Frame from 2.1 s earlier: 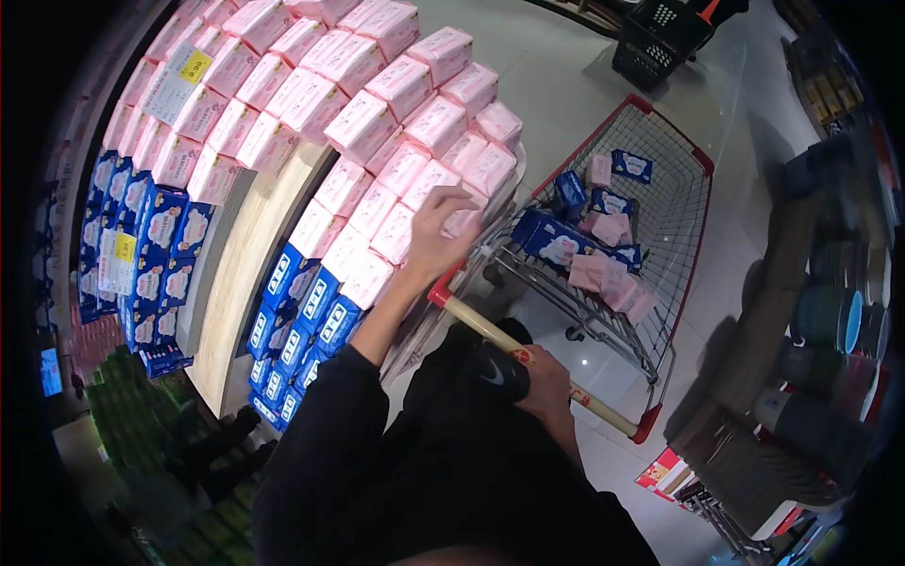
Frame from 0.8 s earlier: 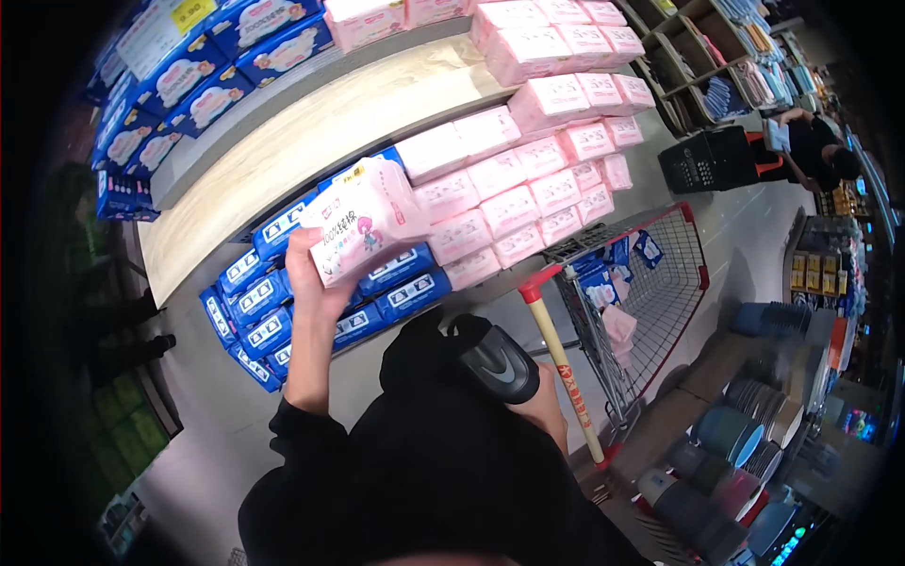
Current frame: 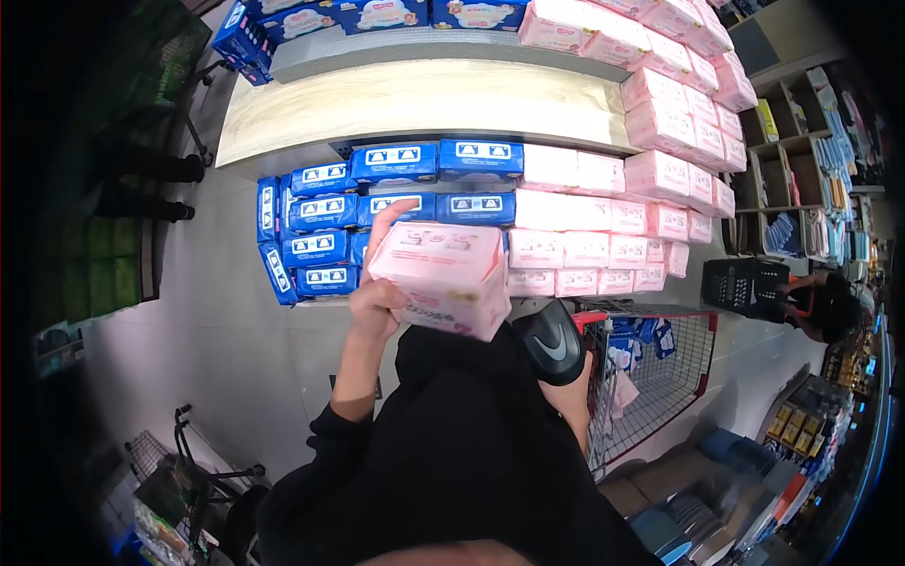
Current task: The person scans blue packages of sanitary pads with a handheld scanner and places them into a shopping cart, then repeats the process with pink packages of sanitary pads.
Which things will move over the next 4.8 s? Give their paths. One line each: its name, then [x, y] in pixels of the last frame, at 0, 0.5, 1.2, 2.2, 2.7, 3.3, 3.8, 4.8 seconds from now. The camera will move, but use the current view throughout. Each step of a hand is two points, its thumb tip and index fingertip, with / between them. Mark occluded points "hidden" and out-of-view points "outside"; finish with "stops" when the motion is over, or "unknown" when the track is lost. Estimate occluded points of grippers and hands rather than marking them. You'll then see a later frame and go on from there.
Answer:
black handheld barcode scanner: [550, 342] [564, 343] [580, 368] [550, 387] [556, 392] [567, 393] [573, 344] [595, 328]
pink sanitary pad package: [441, 277] [448, 242] [523, 288] [627, 360] stops
pink sanitary pad package: [659, 127] [659, 127] [659, 127] [659, 127] [659, 127] [631, 110] [447, 201] [426, 223]
left hand: [400, 297]/[409, 199] [414, 241]/[473, 227] [520, 267]/[535, 270] [627, 364]/[652, 351] [694, 177]/[707, 161] [632, 134]/[629, 94] [420, 195]/[485, 188] [411, 216]/[463, 195]
right hand: [535, 365]/[551, 340] [548, 361]/[553, 344] [571, 388]/[582, 375] [541, 408]/[567, 393] [553, 401]/[576, 391] [559, 399]/[576, 383] [548, 364]/[560, 336] [567, 337]/[581, 317]

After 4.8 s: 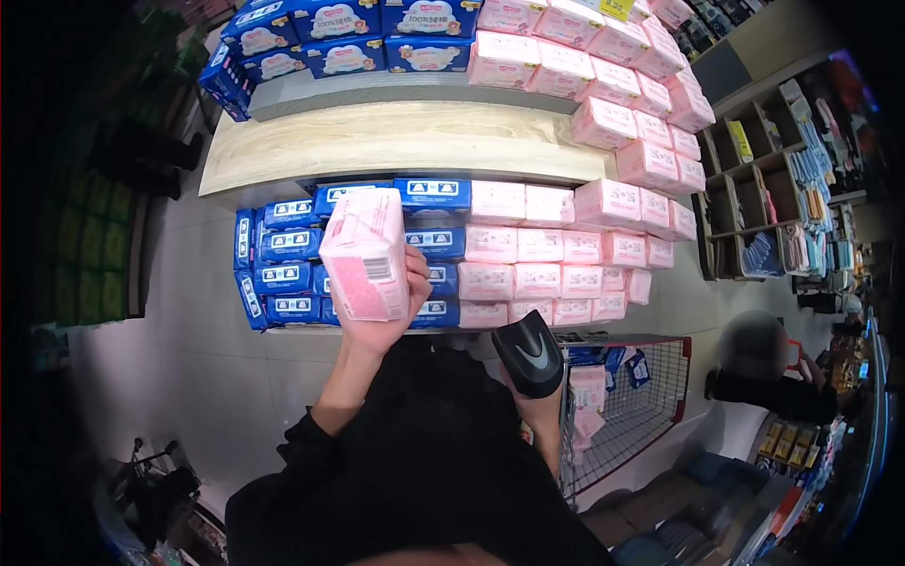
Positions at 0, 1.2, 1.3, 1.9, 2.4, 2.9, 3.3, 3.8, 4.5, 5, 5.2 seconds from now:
black handheld barcode scanner: [529, 354] [518, 412] [523, 426] [515, 426] [509, 426] [505, 428] [511, 430] [501, 398] [496, 365] [495, 371] [494, 374]
pink sanitary pad package: [366, 255] [529, 325] [567, 353] [588, 477] [579, 465] stops
pink sanitary pad package: [604, 123] [604, 123] [604, 123] [604, 123] [604, 123] [604, 123] [608, 140] [399, 291] [375, 302] [380, 300] [397, 298]
left hand: [349, 248]/[393, 229] [542, 318]/[542, 306] [586, 356]/[582, 336] [591, 482]/[603, 465] [647, 326]/[652, 318] [592, 147]/[601, 117] [597, 158]/[600, 127] [368, 285]/[423, 282] [374, 333]/[334, 276] [346, 292]/[382, 285] [367, 286]/[392, 277]
right hand: [500, 362]/[514, 343] [515, 432]/[524, 423] [519, 441]/[532, 430] [501, 441]/[523, 430] [506, 437]/[524, 427] [503, 438]/[521, 425] [503, 435]/[525, 420] [484, 419]/[500, 397] [476, 383]/[484, 364] [485, 396]/[491, 379] [486, 396]/[494, 380]

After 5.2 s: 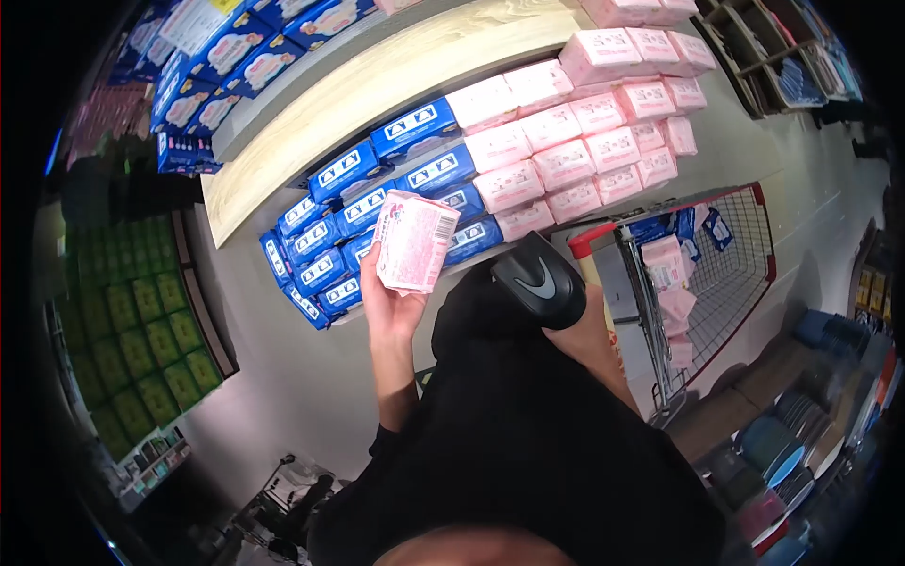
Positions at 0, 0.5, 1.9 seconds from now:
black handheld barcode scanner: [539, 282] [564, 293] [582, 321]
pink sanitary pad package: [414, 242] [480, 221] [693, 306]
left hand: [373, 244]/[398, 224] [455, 204]/[481, 196] [710, 117]/[715, 107]
right hand: [537, 309]/[540, 288] [560, 320]/[578, 300] [579, 337]/[604, 320]

